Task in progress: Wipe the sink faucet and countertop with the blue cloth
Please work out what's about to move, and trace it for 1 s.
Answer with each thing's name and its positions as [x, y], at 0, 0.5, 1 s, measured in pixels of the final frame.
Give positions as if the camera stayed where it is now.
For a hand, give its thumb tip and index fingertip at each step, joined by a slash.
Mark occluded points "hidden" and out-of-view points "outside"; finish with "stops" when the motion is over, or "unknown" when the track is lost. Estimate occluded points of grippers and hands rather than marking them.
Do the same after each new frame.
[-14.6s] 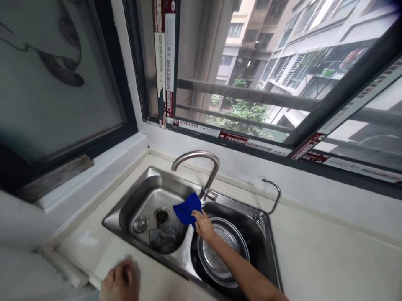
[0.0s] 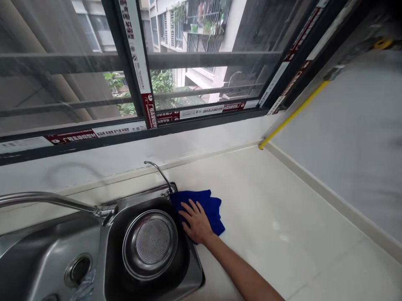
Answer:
blue cloth: [200, 210] [201, 180] [276, 208]
right hand: [183, 224]/[179, 213] [190, 182]/[188, 174] [258, 202]/[260, 193]

